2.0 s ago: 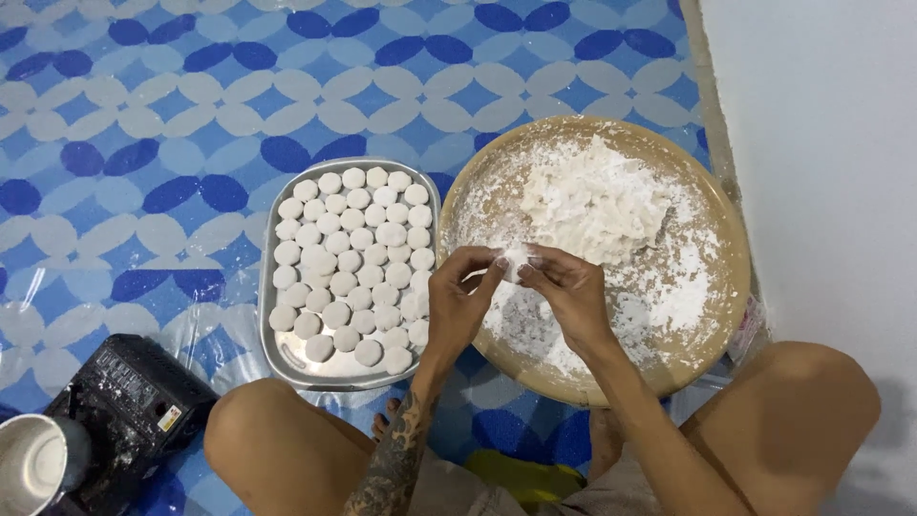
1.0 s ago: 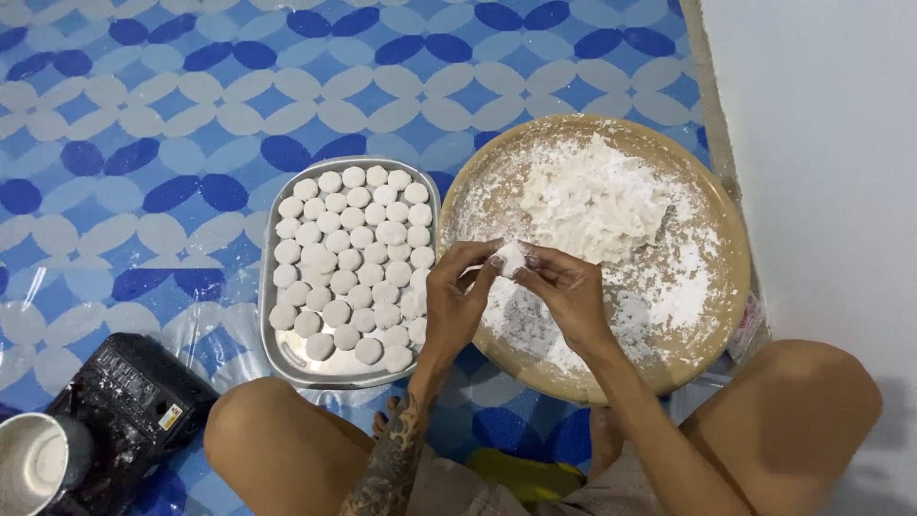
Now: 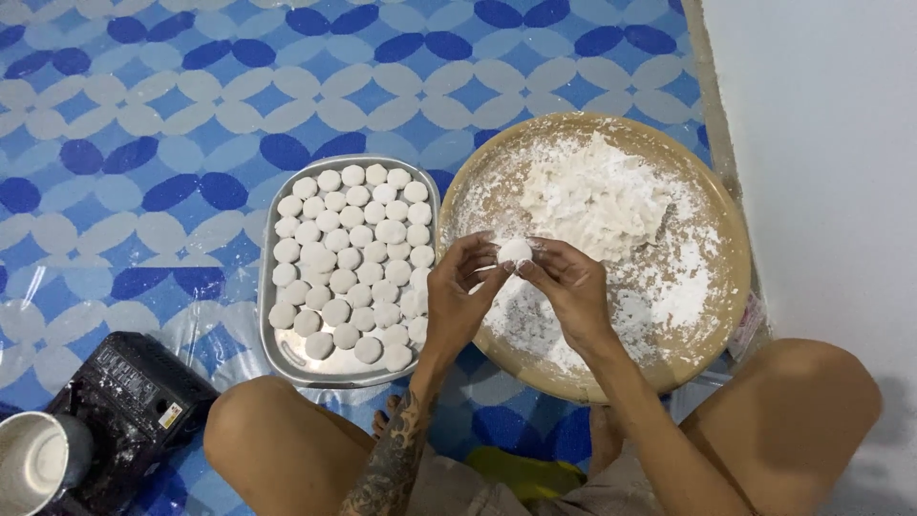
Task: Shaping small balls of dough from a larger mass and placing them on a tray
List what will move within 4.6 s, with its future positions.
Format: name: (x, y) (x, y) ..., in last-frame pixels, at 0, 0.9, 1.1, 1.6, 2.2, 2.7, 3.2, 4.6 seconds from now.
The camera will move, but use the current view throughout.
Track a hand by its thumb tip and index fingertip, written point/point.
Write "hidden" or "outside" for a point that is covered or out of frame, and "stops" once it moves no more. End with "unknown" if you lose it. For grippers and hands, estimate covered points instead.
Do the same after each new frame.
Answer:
small white dough ball: (514, 254) (522, 253) (527, 249) (517, 252) (519, 255) (517, 254) (516, 251) (384, 262)
left hand: (510, 265)/(493, 239) (496, 257)/(501, 250) (487, 253)/(496, 246) (513, 264)/(506, 243) (509, 263)/(505, 243) (508, 266)/(505, 248) (507, 265)/(499, 237) (368, 274)/(364, 263)
right hand: (519, 265)/(527, 242) (528, 260)/(537, 245) (535, 254)/(546, 242) (518, 266)/(530, 247) (524, 265)/(535, 245) (523, 262)/(531, 246) (521, 264)/(529, 245) (384, 264)/(398, 248)

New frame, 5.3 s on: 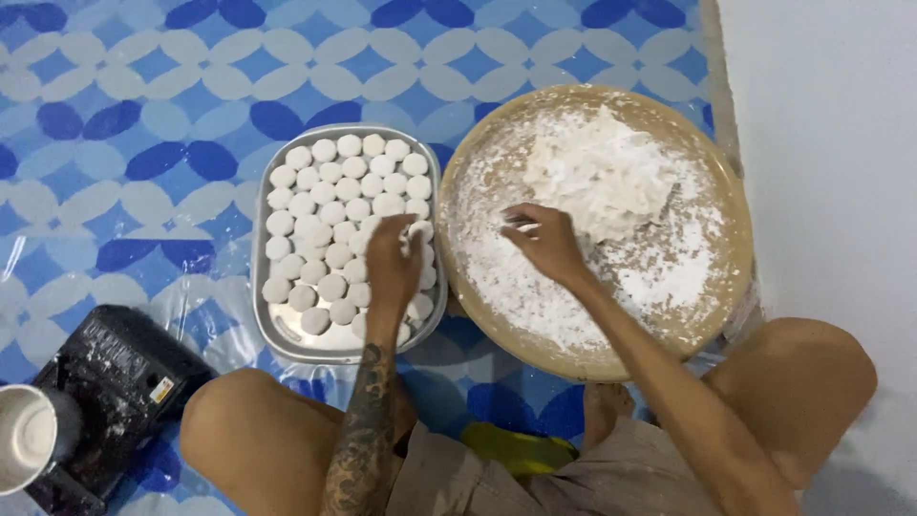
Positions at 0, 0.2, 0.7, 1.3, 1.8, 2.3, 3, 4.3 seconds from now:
large white dough mass: (602, 175) (602, 175) (615, 178) (613, 179) (613, 176) (590, 180) (617, 188) (616, 193)
left hand: (416, 233)/(417, 217) (506, 243)/(509, 221) (585, 209)/(577, 153) (591, 210)/(578, 161) (590, 203)/(575, 161) (583, 212)/(573, 165) (582, 210)/(604, 171) (569, 218)/(591, 156)
right hand: (504, 232)/(505, 214) (585, 223)/(585, 203) (649, 168)/(661, 148) (610, 146)/(620, 122) (622, 156)/(615, 118) (607, 238)/(603, 170) (617, 233)/(622, 185) (574, 267)/(615, 185)

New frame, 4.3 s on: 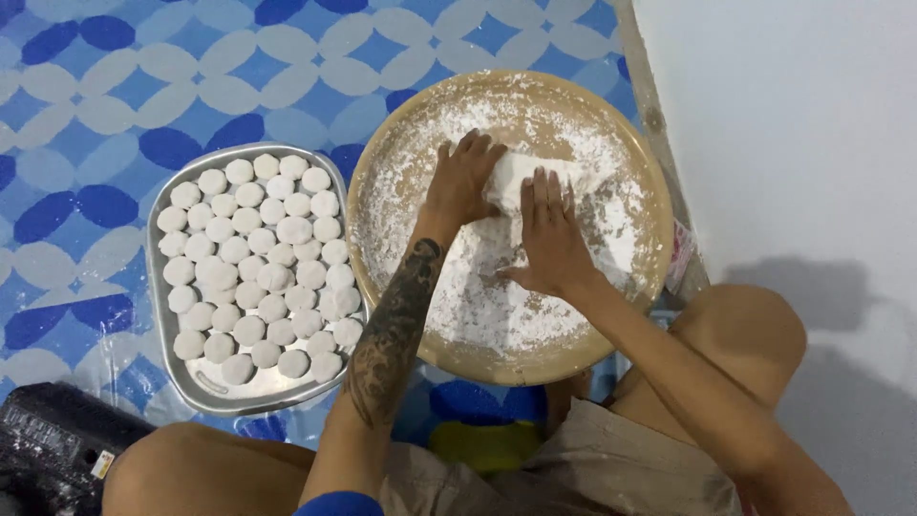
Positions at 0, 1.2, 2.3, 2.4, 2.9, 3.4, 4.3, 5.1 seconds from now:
large white dough mass: (533, 186) (533, 182) (530, 179) (533, 179) (536, 177) (513, 180) stops
small white dough piece: hidden hidden hidden hidden (648, 165) (548, 238) (487, 269) (459, 276)
left hand: (494, 216)/(504, 148) (517, 195)/(530, 162) (510, 174)/(522, 166) (510, 176)/(523, 167) (514, 174)/(529, 161) (501, 219)/(514, 178) (424, 300)/(430, 264) (447, 289)/(451, 277)
right hand: (504, 271)/(526, 182) (572, 162)/(589, 163) (593, 177)/(606, 157) (591, 183)/(603, 163) (631, 182)/(642, 158) (548, 257)/(538, 218) (491, 280)/(493, 264) (479, 285)/(480, 270)

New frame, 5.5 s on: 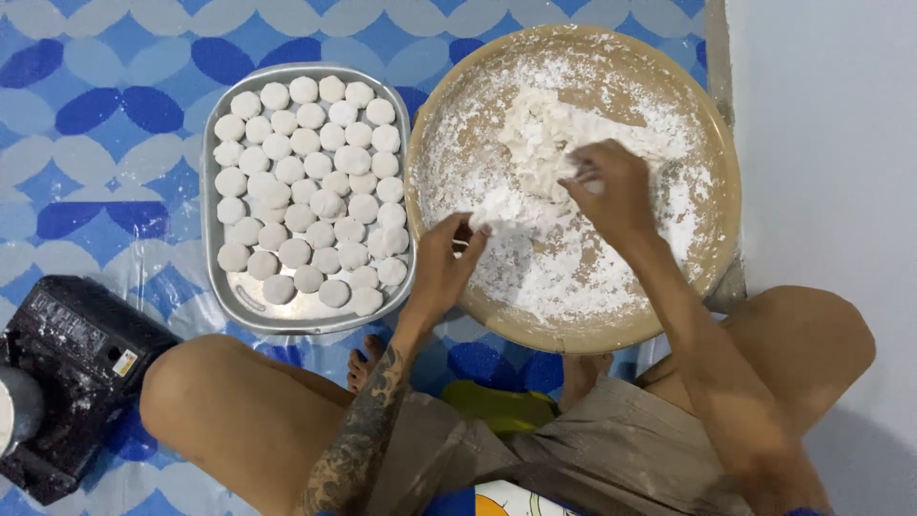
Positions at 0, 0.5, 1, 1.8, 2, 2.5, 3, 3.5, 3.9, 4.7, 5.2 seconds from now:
small white dough piece: (483, 222) (512, 225) (496, 233) (479, 228) (476, 228) (474, 227) (473, 231) (483, 233) (473, 235) (479, 234) (481, 238)
left hand: (485, 225)/(485, 222) (499, 241)/(498, 232) (476, 243)/(470, 205) (461, 237)/(464, 209) (458, 237)/(463, 210) (456, 237)/(459, 208) (457, 245)/(461, 215) (458, 246)/(463, 217) (456, 249)/(460, 220) stops
right hand: (563, 181)/(568, 155) (518, 239)/(513, 210) (521, 237)/(523, 223) (503, 226)/(498, 224) (504, 236)/(495, 235) (494, 232)/(487, 219) (491, 232)/(486, 231) (515, 242)/(506, 234) (504, 249)/(484, 229) (501, 233)/(500, 228) (508, 254)/(506, 235)

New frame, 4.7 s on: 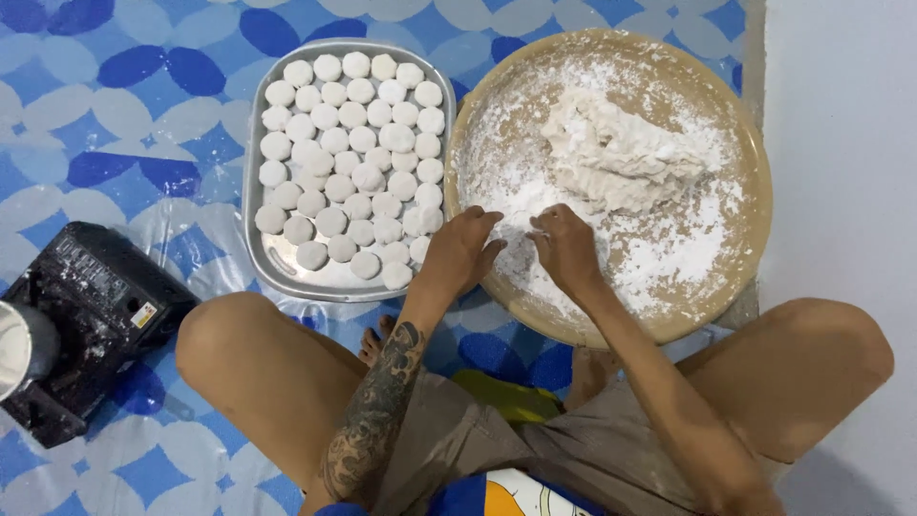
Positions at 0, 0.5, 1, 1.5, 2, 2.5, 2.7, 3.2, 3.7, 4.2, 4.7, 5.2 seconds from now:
right hand: (534, 232)/(534, 227) (539, 253)/(539, 235) (539, 237)/(532, 235) (532, 235)/(534, 228) (536, 243)/(530, 236) (531, 252)/(529, 235) (533, 246)/(527, 234) (534, 237)/(530, 223) (532, 235)/(529, 216) (530, 238)/(526, 229) (538, 235)/(533, 223) (530, 243)/(524, 224)

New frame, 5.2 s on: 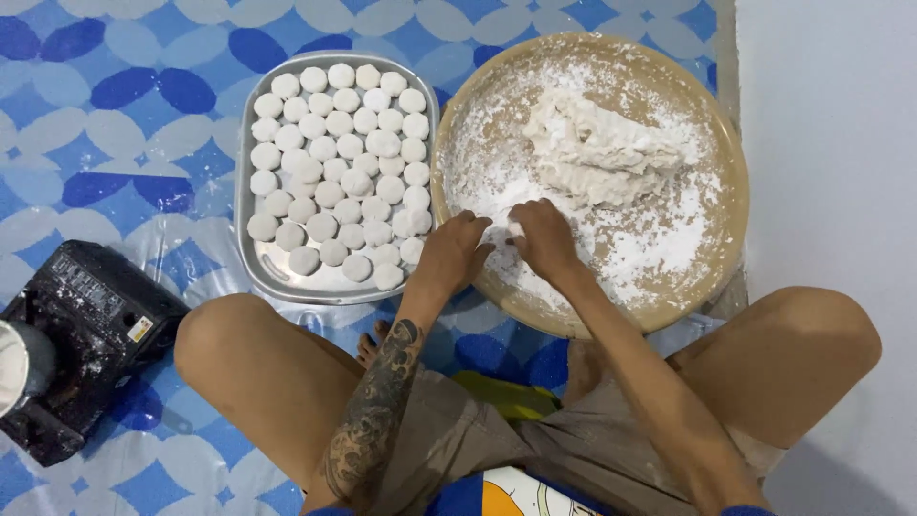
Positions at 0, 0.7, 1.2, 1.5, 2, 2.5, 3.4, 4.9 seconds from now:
small white dough piece: (500, 231) (537, 202) (539, 195) (542, 192) (538, 194) (532, 197) (541, 192) (540, 192)
left hand: (485, 246)/(487, 221) (526, 215)/(526, 193) (529, 209)/(524, 195) (534, 210)/(530, 193) (536, 209)/(529, 186) (521, 203)/(522, 186) (538, 208)/(530, 180) (536, 204)/(537, 180)
right hand: (519, 238)/(512, 219) (538, 211)/(546, 195) (542, 206)/(558, 189) (550, 199)/(557, 190) (545, 205)/(553, 197) (533, 211)/(545, 194) (544, 201)/(555, 189) (543, 205)/(551, 187)

